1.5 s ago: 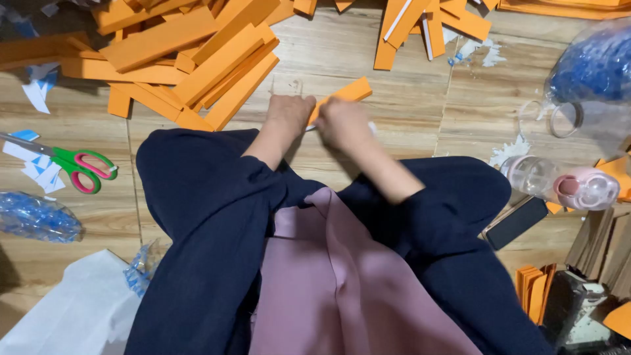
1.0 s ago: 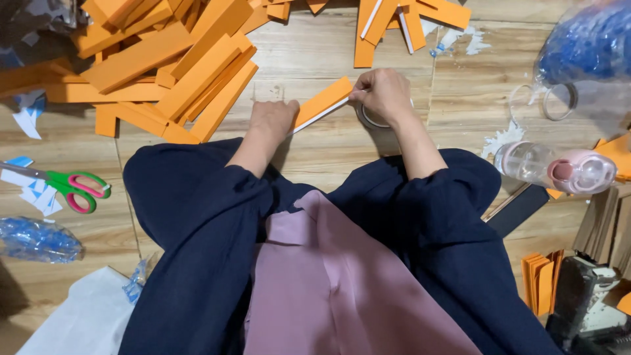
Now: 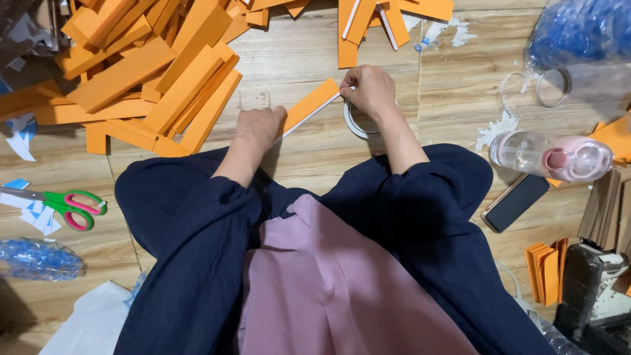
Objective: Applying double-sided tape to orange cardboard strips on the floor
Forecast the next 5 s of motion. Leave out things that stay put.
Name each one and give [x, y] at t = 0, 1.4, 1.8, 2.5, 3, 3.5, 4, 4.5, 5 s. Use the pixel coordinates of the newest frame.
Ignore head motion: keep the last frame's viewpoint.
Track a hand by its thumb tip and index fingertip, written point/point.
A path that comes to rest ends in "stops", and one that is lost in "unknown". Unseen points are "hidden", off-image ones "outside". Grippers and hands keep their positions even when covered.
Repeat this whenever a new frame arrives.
white double-sided tape roll: [369, 115] [383, 109] [365, 169] [349, 130] [345, 127] [312, 149] [302, 154] [303, 153] [317, 143]
orange cardboard strip: [305, 108] [283, 110] [264, 114] hidden hidden hidden hidden hidden hidden
orange cardboard strip: [183, 90] [183, 90] [183, 90] [183, 91] [304, 105] stops
left hand: [266, 125]/[277, 117] [333, 142]/[328, 102] [284, 120]/[276, 117] [175, 112]/[175, 111] [293, 123]/[289, 120] [269, 130]/[272, 123] [269, 127]/[272, 127] [267, 138]/[271, 127] [271, 120]/[281, 112]
right hand: [343, 92]/[345, 89] [355, 78]/[351, 77] [325, 151]/[331, 141] [327, 121]/[331, 112] [332, 101]/[336, 105] [288, 135]/[291, 132] [276, 138]/[280, 137] [276, 137]/[282, 139] [280, 136]/[287, 136]

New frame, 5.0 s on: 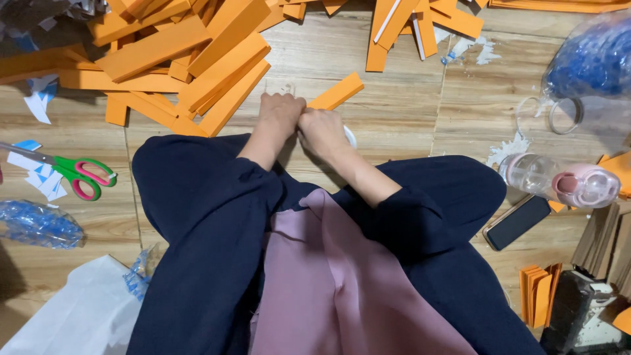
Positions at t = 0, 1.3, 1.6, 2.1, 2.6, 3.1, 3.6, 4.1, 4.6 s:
white double-sided tape roll: [335, 142] [388, 108] [388, 109] [385, 113] [380, 120] [379, 169] [366, 161] [367, 145] [366, 146]
orange cardboard strip: [326, 101] [324, 100] [325, 100] [325, 99] [303, 107] [287, 117] [296, 66] outside outside
left hand: [291, 114]/[301, 107] [285, 116]/[293, 109] [285, 117]/[293, 109] [292, 108]/[296, 101] [354, 144]/[345, 105] [312, 129]/[304, 128] outside [204, 94]/[200, 92] [187, 90]/[186, 78]
right hand: [300, 131]/[306, 131] [366, 84]/[368, 84] [368, 84]/[368, 84] [365, 84]/[369, 85] [346, 96]/[347, 99] [345, 143]/[350, 131] [330, 142]/[337, 135] [348, 131]/[351, 123] [350, 123]/[356, 116]

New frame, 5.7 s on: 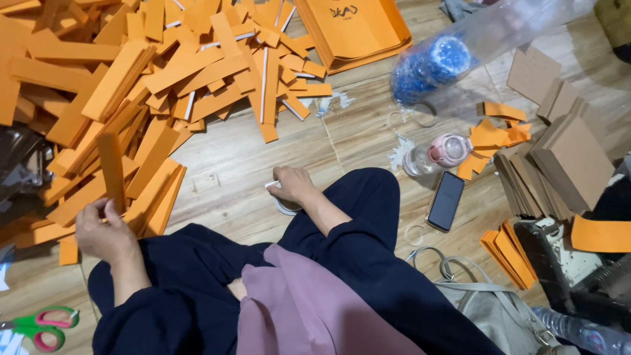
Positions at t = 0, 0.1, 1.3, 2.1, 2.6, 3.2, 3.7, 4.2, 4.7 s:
white double-sided tape roll: [290, 200] [287, 201] [259, 216] [252, 213] [251, 213] [258, 202] [291, 162] [300, 162] [301, 164]
orange cardboard strip: [111, 173] [156, 170] [247, 176] [249, 175] [250, 175] stops
left hand: [106, 202]/[106, 203] [156, 195]/[152, 194] [228, 196]/[229, 195] [229, 198]/[229, 197] [228, 207]/[229, 197] [232, 201]/[237, 191] [230, 205]/[236, 192] [223, 200]/[233, 194] [223, 201]/[231, 197]
right hand: [269, 188]/[277, 178] [265, 192]/[272, 182] [240, 208]/[240, 203] [234, 201]/[235, 198] [233, 201]/[235, 198] [232, 197]/[235, 192] [267, 162]/[270, 158] [280, 153]/[281, 154] [281, 152]/[280, 153]

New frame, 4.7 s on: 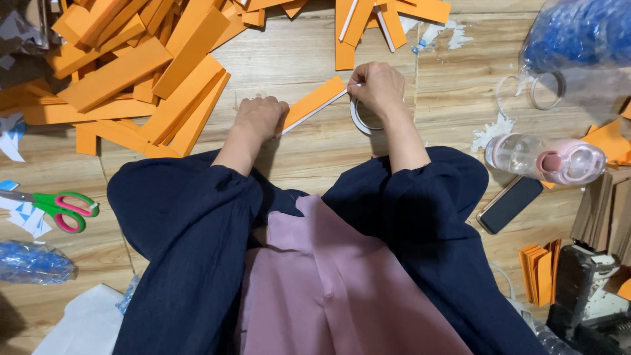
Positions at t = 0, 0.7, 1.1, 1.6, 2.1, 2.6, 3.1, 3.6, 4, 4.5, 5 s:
white double-sided tape roll: [374, 111] [369, 118] [351, 136] [384, 108] [341, 190] [339, 172] [338, 168] [341, 165] stops
orange cardboard strip: [310, 106] [307, 104] [279, 114] [280, 116] [254, 100] outside stops
left hand: [268, 127]/[278, 124] [269, 124]/[274, 110] [334, 149]/[326, 105] [335, 154]/[327, 111] [295, 107]/[287, 106] [193, 89]/[186, 83] [166, 112]/[160, 112] [149, 108]/[153, 99] [156, 101]/[152, 105] [190, 109]/[168, 95] [188, 117]/[172, 109]
right hand: [354, 88]/[353, 88] [351, 88]/[351, 91] [327, 111]/[332, 110] [359, 81]/[356, 77] [306, 182]/[313, 176] [309, 157]/[308, 146] [309, 151]/[311, 144] [314, 148]/[317, 142] [317, 146]/[322, 139] stops

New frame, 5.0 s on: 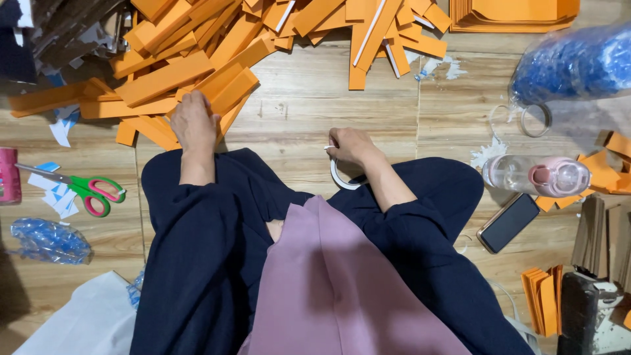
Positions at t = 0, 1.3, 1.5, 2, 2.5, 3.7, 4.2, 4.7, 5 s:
white double-sided tape roll: [351, 169] [325, 155] [318, 157] [315, 161] [315, 161] [371, 115] [377, 120] stops
orange cardboard strip: [228, 98] [323, 119] stops
left hand: [217, 118]/[205, 108] [294, 136]/[295, 130] [294, 136]/[294, 134] [294, 137]/[293, 136] [291, 137]/[293, 137] [292, 131]/[298, 130] stops
right hand: [328, 150]/[334, 146] [304, 143]/[309, 140] [298, 142]/[302, 138] [298, 142]/[301, 139] [299, 141]/[302, 139] [345, 109]/[351, 105] [355, 104]/[359, 103] stops

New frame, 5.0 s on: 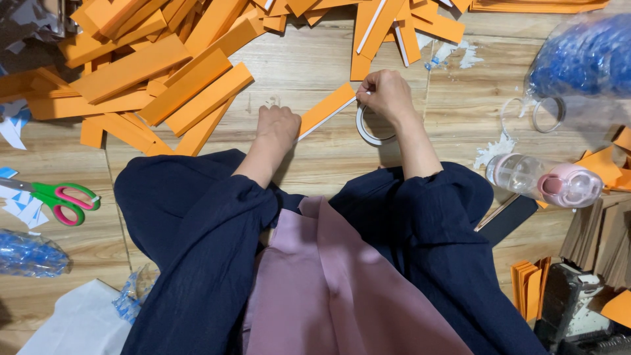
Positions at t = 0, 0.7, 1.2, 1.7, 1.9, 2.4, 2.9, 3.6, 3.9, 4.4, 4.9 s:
white double-sided tape roll: [380, 122] [365, 131] [388, 134] [351, 108] [366, 61] [370, 110] [321, 161] [293, 167] [294, 166] [294, 166] [309, 160]
orange cardboard strip: [321, 112] [299, 116] [299, 115] [296, 54] outside [296, 26] stops
orange cardboard strip: [209, 99] [209, 99] [209, 99] [209, 99] [230, 83] [298, 118] [296, 121] stops
left hand: [283, 129]/[291, 125] [356, 148]/[345, 100] [346, 141]/[340, 99] [205, 119]/[197, 113] [220, 104]/[222, 109] [292, 128]/[288, 126] [267, 142]/[266, 134] [262, 140]/[265, 134] [263, 141]/[266, 135] [257, 155]/[263, 138] [261, 132]/[271, 120]
right hand: [359, 96]/[361, 94] [346, 105]/[351, 106] [365, 94]/[380, 77] [336, 76]/[326, 64] [353, 8]/outside [354, 101]/[360, 93] [297, 155]/[302, 148] [266, 151]/[271, 151] [267, 150]/[274, 149] [265, 151]/[273, 149] [273, 151]/[277, 149]

